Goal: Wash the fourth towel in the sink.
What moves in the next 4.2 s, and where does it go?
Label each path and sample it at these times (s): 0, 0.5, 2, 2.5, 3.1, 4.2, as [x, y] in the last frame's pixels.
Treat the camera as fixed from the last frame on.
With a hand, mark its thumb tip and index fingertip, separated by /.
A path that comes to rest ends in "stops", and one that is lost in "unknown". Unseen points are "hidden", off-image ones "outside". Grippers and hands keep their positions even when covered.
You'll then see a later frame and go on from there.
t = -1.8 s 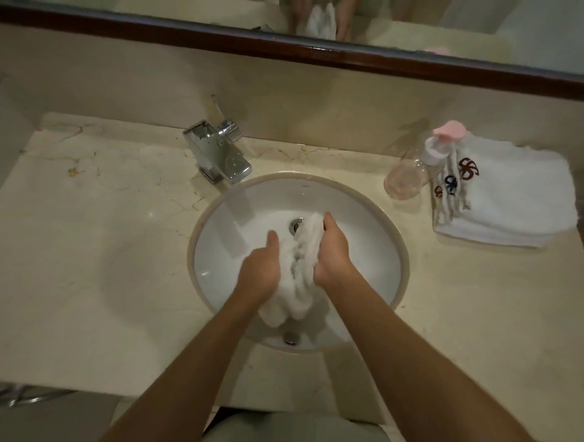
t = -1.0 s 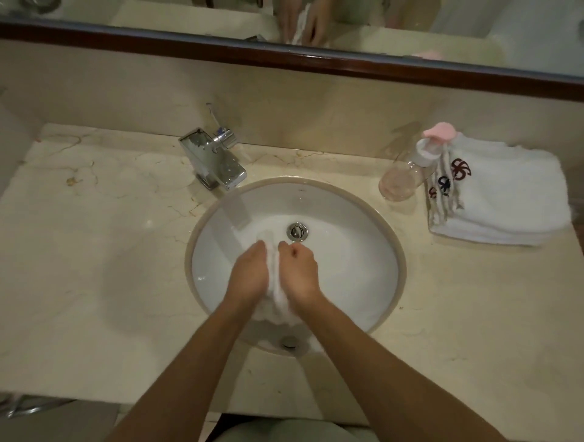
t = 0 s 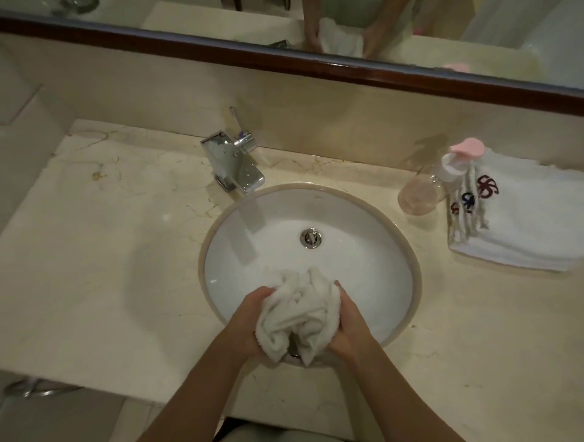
white towel with red emblem: [299, 313] [292, 292] [273, 252] [282, 262] [279, 265] [257, 239]
left hand: [281, 290]/[289, 297] [282, 253]/[297, 259] [254, 243]/[264, 239] [251, 270]/[261, 260] [249, 245]/[242, 235] [246, 261]/[247, 257]
right hand: [323, 284]/[306, 289] [298, 230]/[287, 249] [286, 230]/[295, 242] [306, 232]/[297, 229] [344, 221]/[331, 224] [227, 106]/[243, 125]

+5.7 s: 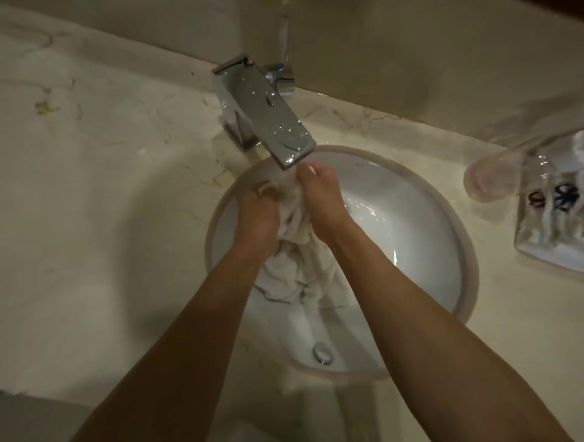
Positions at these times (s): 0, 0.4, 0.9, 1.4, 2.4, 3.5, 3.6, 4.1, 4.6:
white towel with red emblem: [297, 255] [297, 232] [287, 205] [296, 226] [293, 233] [287, 244] [293, 245] [294, 222] [299, 215]
left hand: [269, 187]/[279, 183] [302, 249]/[285, 233] [281, 223]/[278, 206] [280, 198]/[279, 207] [261, 216]/[260, 219] [276, 199]/[290, 201] [282, 190]/[291, 198] [288, 223]/[280, 217] [272, 187]/[272, 188]
right hand: [295, 170]/[289, 180] [306, 263]/[307, 265] [300, 213]/[303, 221] [300, 190]/[299, 201] [320, 236]/[326, 225] [283, 175]/[278, 193] [296, 167]/[288, 183] [301, 223]/[301, 231] [310, 174]/[305, 186]

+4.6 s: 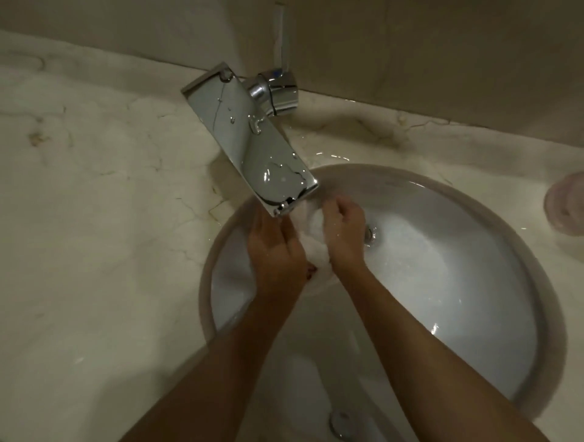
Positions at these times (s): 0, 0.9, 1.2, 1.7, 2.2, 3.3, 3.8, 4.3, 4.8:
white towel with red emblem: [313, 248] [303, 259] [283, 309] [339, 297] [325, 300] [291, 272] [300, 276] [307, 279] [314, 325]
left hand: [279, 216]/[280, 216] [256, 255]/[265, 250] [284, 294]/[309, 312] [301, 227]/[306, 234] [303, 187]/[306, 198] [274, 207]/[287, 224] unknown
right hand: [328, 196]/[321, 212] [367, 246]/[360, 244] [299, 253]/[309, 265] [390, 290]/[349, 292] [358, 278]/[325, 281] [286, 214]/[281, 236] unknown

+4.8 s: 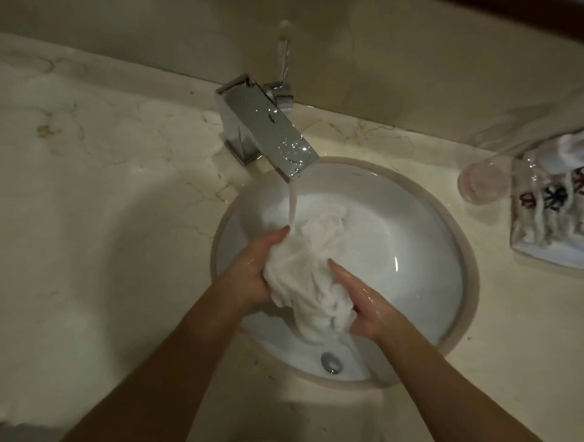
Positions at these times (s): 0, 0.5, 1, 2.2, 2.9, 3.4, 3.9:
white towel with red emblem: [307, 283] [298, 246] [296, 245] [298, 237] [299, 267] [298, 251] [282, 253]
left hand: [296, 231]/[311, 240] [282, 192]/[302, 198] [287, 196]/[300, 207] [277, 192]/[294, 208] [271, 249]/[292, 247] [274, 196]/[282, 209] [276, 198]/[287, 207]
right hand: [324, 258]/[303, 274] [298, 170]/[296, 187] [308, 176]/[296, 201] [298, 183]/[294, 201] [324, 283]/[304, 269] [289, 180]/[287, 200] [279, 180]/[274, 197]

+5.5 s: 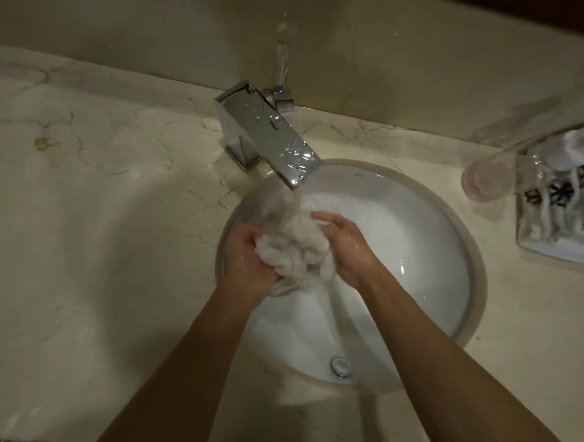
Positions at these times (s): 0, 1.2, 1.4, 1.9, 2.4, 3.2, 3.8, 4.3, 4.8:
white towel with red emblem: [294, 251] [286, 255] [304, 242] [301, 268] [321, 264] [344, 230] [304, 247] [288, 255] [307, 260]
left hand: [274, 236]/[290, 232] [270, 195]/[285, 196] [284, 221]/[291, 210] [268, 273]/[268, 274] [262, 239]/[267, 242] [314, 254]/[318, 252] [310, 183]/[312, 200] [293, 203]/[295, 202] [288, 232]/[288, 235]
right hand: [316, 230]/[309, 219] [284, 177]/[280, 197] [330, 183]/[335, 179] [320, 282]/[338, 283] [377, 233]/[367, 237] [367, 184]/[344, 193] [326, 188]/[319, 193] [292, 187]/[285, 197] [331, 243]/[302, 253]

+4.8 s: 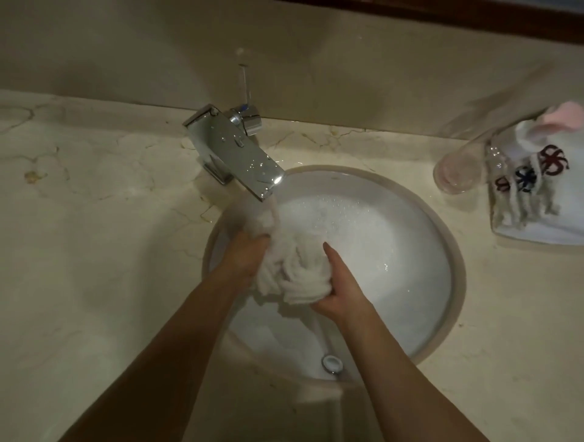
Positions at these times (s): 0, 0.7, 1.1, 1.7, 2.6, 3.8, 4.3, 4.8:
white towel with red emblem: [292, 264] [280, 253] [286, 256] [279, 252] [276, 258] [290, 270] [266, 266] [281, 263]
left hand: [271, 239]/[272, 242] [256, 210]/[272, 213] unknown
right hand: [313, 246]/[287, 258] [279, 185]/[280, 199] [279, 195]/[273, 216] [264, 198]/[266, 201] [264, 210]/[262, 226] [301, 226]/[285, 242] [253, 206]/[259, 220] unknown

